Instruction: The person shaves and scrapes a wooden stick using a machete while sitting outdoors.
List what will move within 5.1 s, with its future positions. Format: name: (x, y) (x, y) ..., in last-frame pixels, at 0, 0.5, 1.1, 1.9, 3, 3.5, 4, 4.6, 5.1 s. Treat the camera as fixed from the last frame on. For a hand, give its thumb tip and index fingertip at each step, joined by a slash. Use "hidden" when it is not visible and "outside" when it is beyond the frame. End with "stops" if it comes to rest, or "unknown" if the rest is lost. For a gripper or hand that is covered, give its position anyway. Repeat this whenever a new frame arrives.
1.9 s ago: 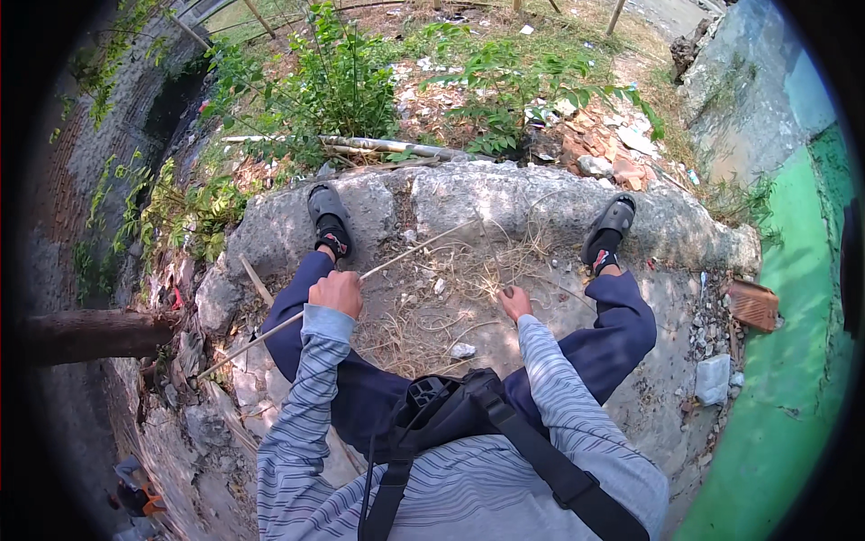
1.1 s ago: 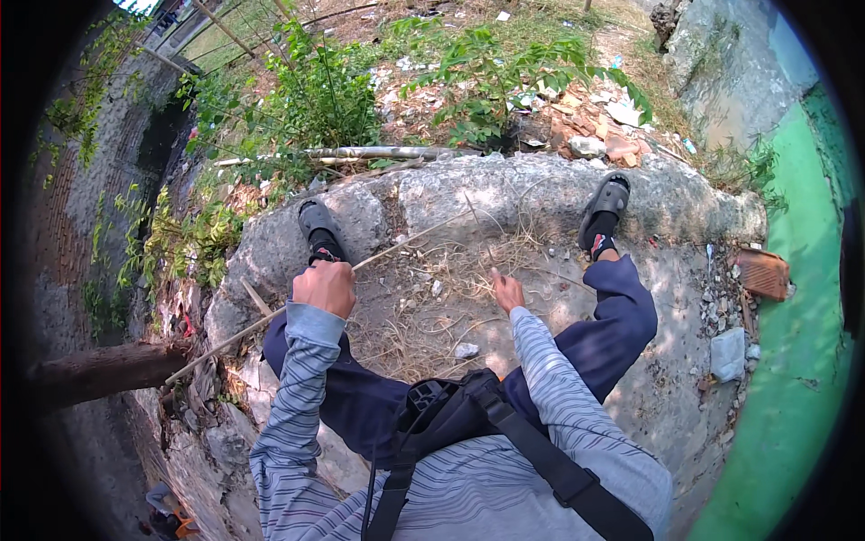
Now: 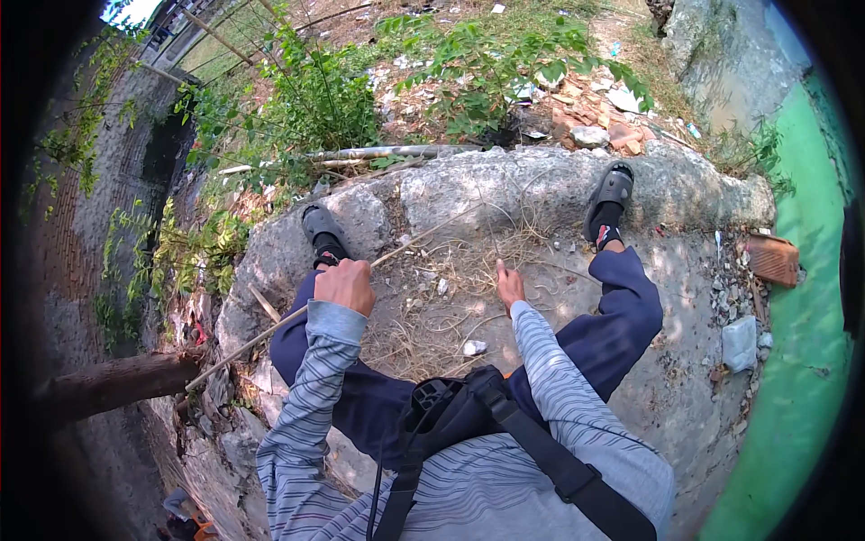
thin wooden stick: (345, 284) (341, 284) (344, 283) (338, 283) (416, 323) (427, 328) (428, 332) stops
machete: (493, 233) (492, 232) (493, 232) (501, 223) (420, 282) (414, 323) (413, 306) (405, 312) (402, 312)
left hand: (360, 280)/(360, 278) (358, 279)/(359, 278) (359, 281)/(355, 280) (353, 279)/(349, 277) (416, 322)/(421, 332) (425, 332)/(428, 335) stops
right hand: (498, 261)/(499, 275) (499, 260)/(499, 276) (500, 262)/(497, 279) (502, 257)/(495, 280) (461, 323)/(466, 312) (464, 355)/(469, 339) (468, 344)/(472, 339) (464, 346)/(465, 341) (461, 344)/(462, 339)

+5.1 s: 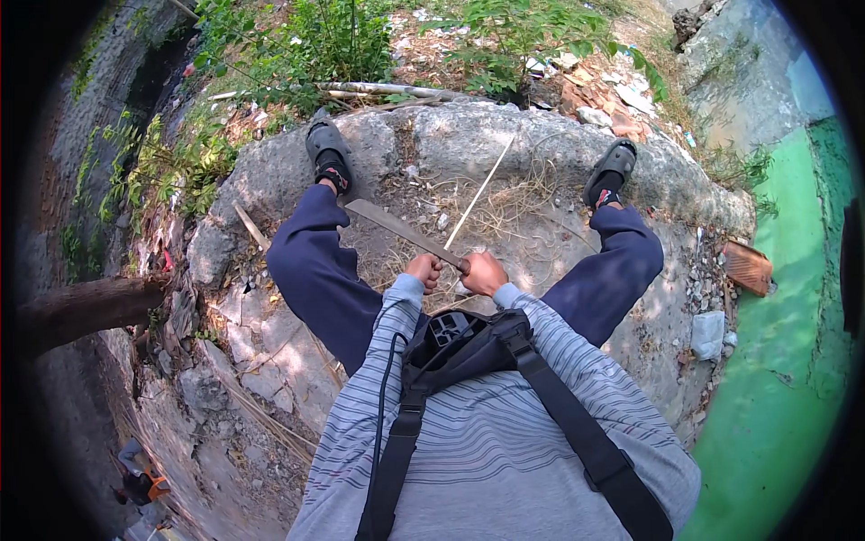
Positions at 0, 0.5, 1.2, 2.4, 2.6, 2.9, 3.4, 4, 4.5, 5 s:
thin wooden stick: (437, 264) (436, 269) (438, 280) (426, 281) (424, 282) (425, 279) (421, 283) (391, 278) stops
machete: (409, 234) (419, 220) (466, 181) (435, 209) (440, 202) (452, 190) (470, 180) (416, 209) (401, 204) (409, 204)
left hand: (435, 262)/(434, 266) (436, 267)/(434, 272) (447, 291)/(437, 291) (431, 279)/(423, 285) (431, 280)/(423, 286) (430, 277)/(424, 284) (428, 279)/(423, 286) (397, 275)/(386, 284) stops
right hand: (466, 274)/(467, 271) (468, 266)/(471, 261) (489, 232)/(495, 230) (477, 252)/(479, 249) (481, 244)/(482, 240) (482, 236)/(486, 232) (490, 229)/(493, 226) (450, 265)/(459, 262) (440, 258)/(449, 256) (442, 257)/(450, 254)

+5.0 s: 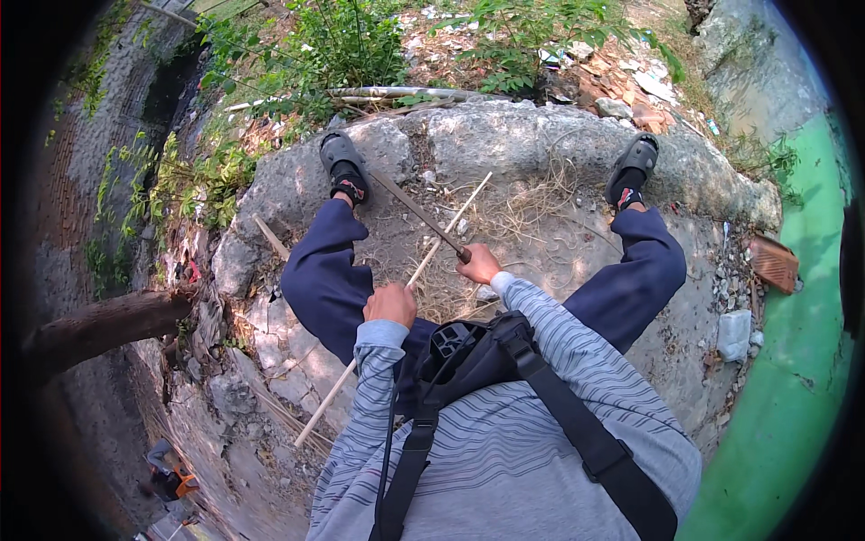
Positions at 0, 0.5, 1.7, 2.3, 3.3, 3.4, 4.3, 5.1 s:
thin wooden stick: (403, 291) (405, 293) (408, 294) (404, 291) (385, 279) (379, 274) (356, 239) (355, 237)
machete: (422, 215) (435, 206) (460, 203) (476, 220) (456, 215) (459, 213) stops
left hand: (411, 287)/(400, 297) (411, 289)/(402, 300) (413, 290)/(404, 301) (409, 286)/(400, 299) (392, 267)/(385, 280) (388, 263)/(379, 275) (374, 232)/(360, 242) (372, 228)/(360, 237)
right hand: (458, 266)/(466, 263) (460, 260)/(469, 260) (480, 258)/(486, 257) (488, 265)/(494, 263) (489, 259)/(496, 257) (487, 258)/(495, 257) (473, 255)/(481, 256) (477, 254)/(484, 256)

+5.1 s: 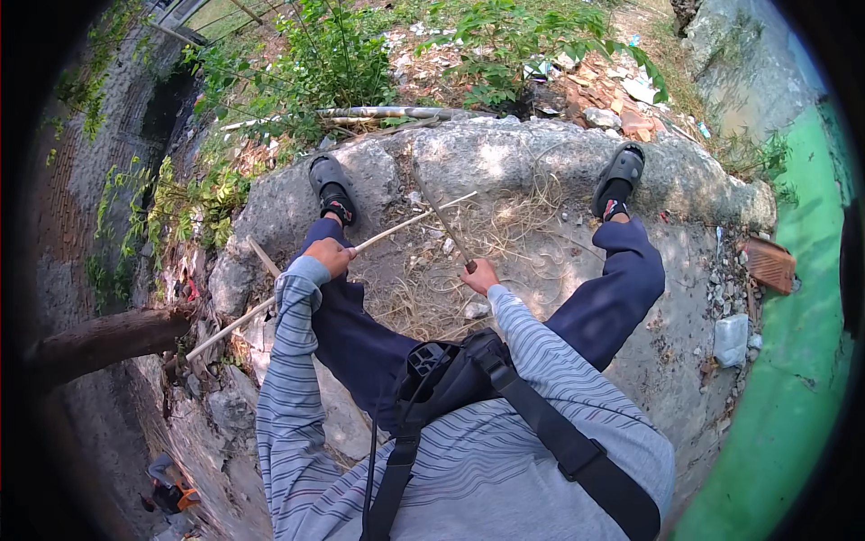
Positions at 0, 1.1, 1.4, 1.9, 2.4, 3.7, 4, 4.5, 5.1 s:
machete: (450, 233) (459, 214) (443, 198) (429, 180) (464, 184) (443, 167) (435, 166) (447, 164) (439, 169)
right hand: (463, 273)/(470, 275) (466, 262)/(472, 264) (451, 252)/(459, 254) (445, 233)/(455, 230) (465, 226)/(470, 220) (449, 206)/(454, 211) stops

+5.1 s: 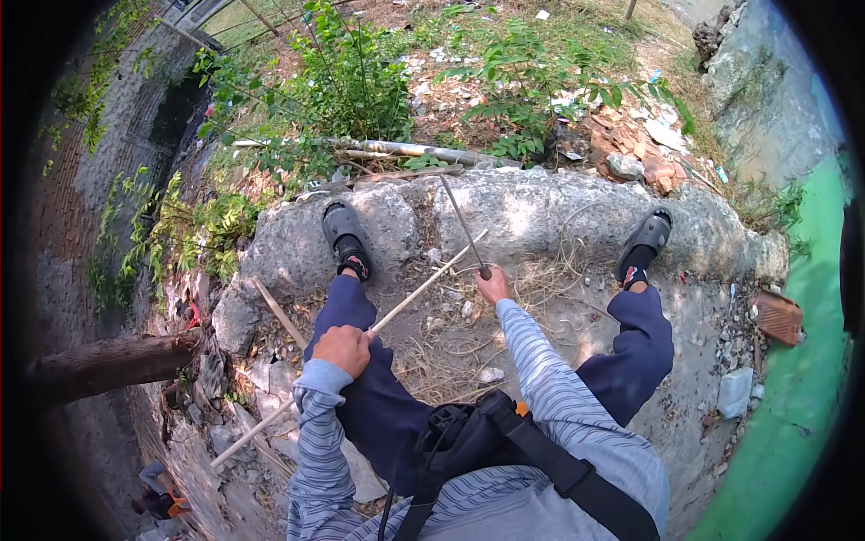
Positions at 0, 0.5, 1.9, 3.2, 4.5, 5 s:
thin wooden stick: (358, 341) (360, 341) (358, 341) (361, 340) (365, 357) (365, 358)
machete: (465, 226) (475, 224) (476, 225) (484, 226) (457, 230) (433, 241)
left hand: (371, 334)/(361, 346) (372, 334)/(362, 344) (373, 334)/(362, 345) (373, 338)/(366, 346) (379, 348)/(369, 359) (377, 351)/(367, 361)

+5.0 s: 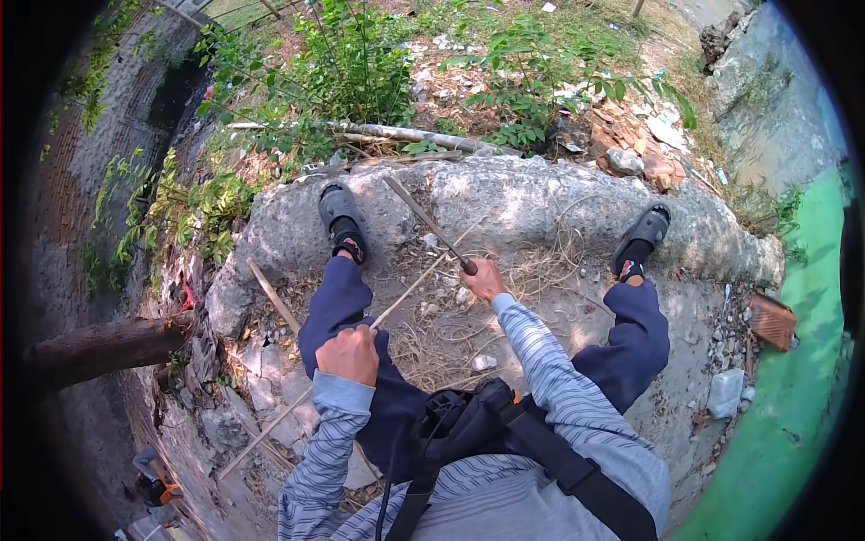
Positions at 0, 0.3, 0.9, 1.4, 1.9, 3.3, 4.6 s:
machete: (431, 225) (460, 211) (443, 223) (444, 227) (465, 221) (493, 231) (458, 229)
right hand: (462, 270)/(469, 270) (475, 260)/(479, 262) (475, 265)/(480, 265) (477, 267)/(482, 266) (486, 266)/(491, 268) (486, 279)/(488, 287) (484, 269)/(491, 269)

